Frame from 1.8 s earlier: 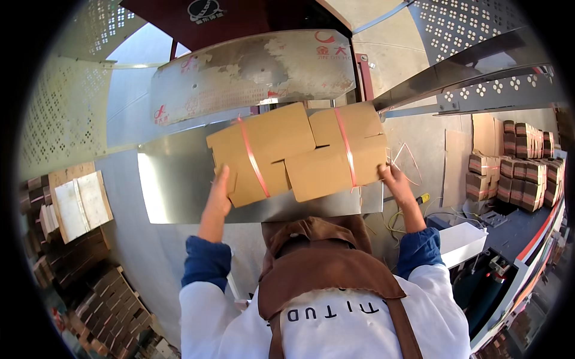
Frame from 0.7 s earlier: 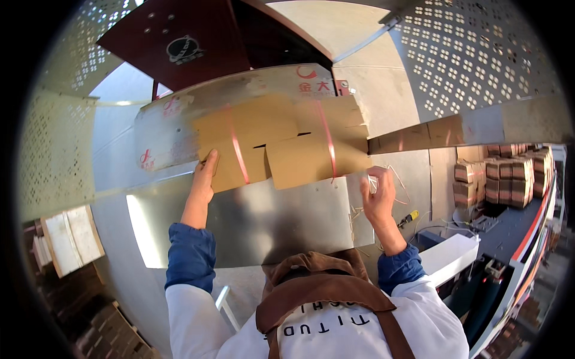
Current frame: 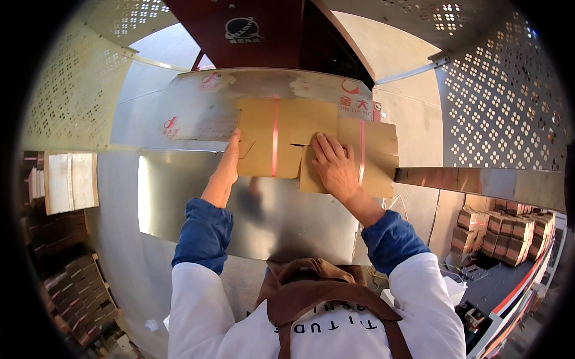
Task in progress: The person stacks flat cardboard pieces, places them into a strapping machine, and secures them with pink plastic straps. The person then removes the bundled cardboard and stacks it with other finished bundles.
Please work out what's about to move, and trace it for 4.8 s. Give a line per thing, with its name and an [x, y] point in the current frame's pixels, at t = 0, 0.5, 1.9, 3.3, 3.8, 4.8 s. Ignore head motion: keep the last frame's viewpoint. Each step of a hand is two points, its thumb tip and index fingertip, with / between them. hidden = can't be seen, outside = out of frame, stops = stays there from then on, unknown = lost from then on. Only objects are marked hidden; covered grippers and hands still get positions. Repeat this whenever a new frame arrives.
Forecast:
cross-strapped double cardboard bundle: [313, 146] [314, 148] [316, 149] [240, 200] [162, 172] [152, 220]
left hand: [238, 128]/[253, 132] [239, 135]/[248, 138] [243, 135]/[247, 139] [196, 242]/[196, 241] [161, 213]/[154, 217] [256, 335]/[267, 349]
right hand: [316, 163]/[318, 141] [315, 167]/[315, 147] [314, 167]/[315, 146] [266, 170]/[270, 141] [188, 140]/[177, 123] [179, 332]/[183, 325]

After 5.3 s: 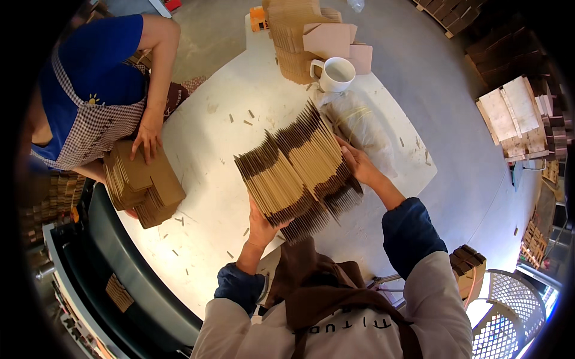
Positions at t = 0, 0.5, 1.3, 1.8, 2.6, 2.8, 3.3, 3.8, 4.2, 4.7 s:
stack of flat cardboard blanks: [296, 172] [458, 348] outside outside outside outside outside outside outside outside
left hand: [292, 220]/[260, 188] [314, 262]/[319, 237] [370, 330]/[358, 318] [363, 326]/[353, 313] [346, 346]/[335, 335] [344, 349]/[334, 338] [342, 346]/[334, 336] [342, 346]/[336, 334] [343, 347]/[337, 334] [343, 357]/[338, 342]
right hand: [343, 148]/[335, 135] [410, 247]/[403, 227] [332, 355]/[318, 340] [326, 349]/[311, 336] outside outside outside outside outside outside

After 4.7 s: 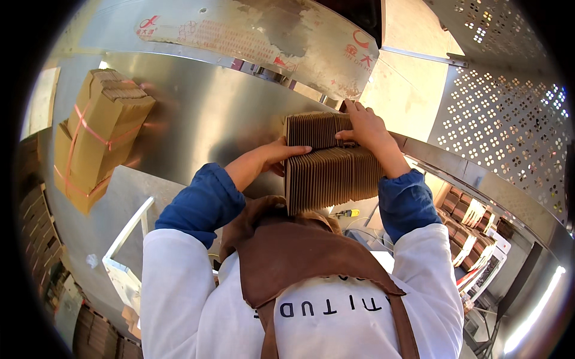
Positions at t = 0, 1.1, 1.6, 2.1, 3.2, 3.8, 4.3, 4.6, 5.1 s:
stack of flat cardboard blanks: [329, 160] [315, 162] [320, 131] [317, 129] [314, 125] [337, 102] [342, 102] stops
left hand: [312, 149]/[301, 144] [291, 165]/[284, 146] [287, 149]/[284, 106] [289, 147]/[280, 114] [281, 148]/[270, 116] [299, 113]/[296, 78] [306, 113]/[300, 80] stops
right hand: [340, 137]/[351, 101] [358, 152]/[351, 148] [352, 151]/[347, 148] [320, 177]/[341, 162] [320, 171]/[339, 163] [332, 148]/[350, 140] stops

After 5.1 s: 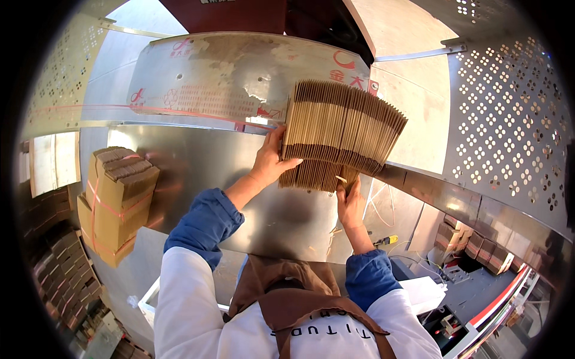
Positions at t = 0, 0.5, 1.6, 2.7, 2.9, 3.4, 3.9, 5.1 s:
stack of flat cardboard blanks: [339, 135] [337, 133] [337, 132] [290, 215] [283, 226] [278, 242] [281, 247] [284, 244]
left hand: [298, 160]/[284, 126] [302, 160]/[288, 127] [303, 157]/[289, 125] [268, 249]/[248, 197] [258, 250]/[237, 200] [249, 220]/[249, 208] [242, 212]/[249, 198] [240, 211]/[247, 205]
right hand: [340, 188]/[358, 174] [338, 187]/[357, 174] [338, 185]/[357, 171] [304, 249]/[341, 208] [315, 244]/[342, 204] [307, 216]/[315, 216] [326, 217]/[325, 218] [325, 222]/[325, 220]

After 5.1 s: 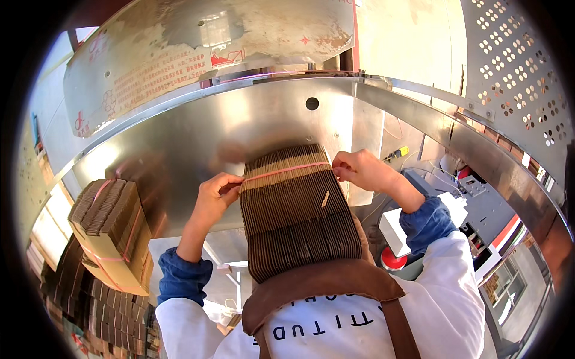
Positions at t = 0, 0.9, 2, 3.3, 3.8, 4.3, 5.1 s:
stack of flat cardboard blanks: [298, 211] [295, 209] [298, 214] [320, 190] [329, 178] [316, 153] [201, 130]
left hand: [235, 189]/[241, 180] [236, 189]/[240, 180] [306, 163]/[316, 157] [253, 208]/[252, 198] [268, 180]/[269, 175] [277, 220]/[272, 205] [194, 207]/[181, 197]
right hand: [338, 172]/[338, 168] [341, 174]/[338, 172] [338, 172]/[335, 166] [367, 172]/[362, 157] [372, 167]/[369, 148] [363, 157]/[350, 148] [231, 131]/[237, 131]

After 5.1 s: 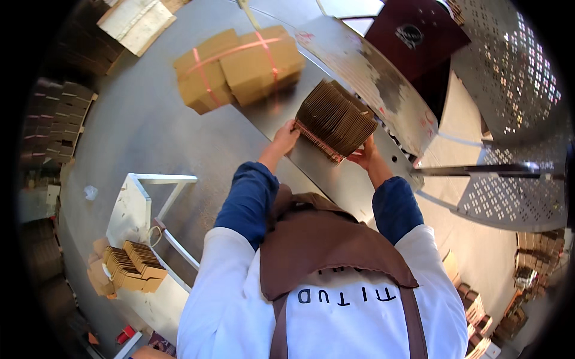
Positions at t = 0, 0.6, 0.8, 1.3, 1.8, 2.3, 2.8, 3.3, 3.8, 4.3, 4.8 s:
stack of flat cardboard blanks: [334, 120] [311, 88] [312, 88] [325, 87] [325, 87] hidden hidden hidden hidden hidden hidden
stack of flat cardboard blanks: [135, 267] [135, 267] [135, 267] [135, 267] [135, 267] [135, 267] [135, 267] [135, 267] [163, 277] [167, 296] [183, 304]
left hand: [299, 130]/[299, 119] [235, 203]/[234, 201] [230, 222]/[231, 222] [266, 232]/[265, 230] [258, 272]/[255, 272] [242, 308]/[239, 307] [255, 336]/[255, 334] [244, 327]/[246, 325] [222, 311]/[224, 313] [203, 286]/[197, 304] [207, 293]/[209, 315]
right hand: [368, 129]/[354, 138] [343, 97]/[337, 109] [346, 90]/[337, 98] [364, 106]/[356, 111] [286, 168]/[288, 169] [197, 204]/[200, 202] [143, 202]/[147, 200] [133, 230]/[138, 227] [135, 239]/[146, 240] [154, 256]/[155, 253] [168, 267]/[174, 266]

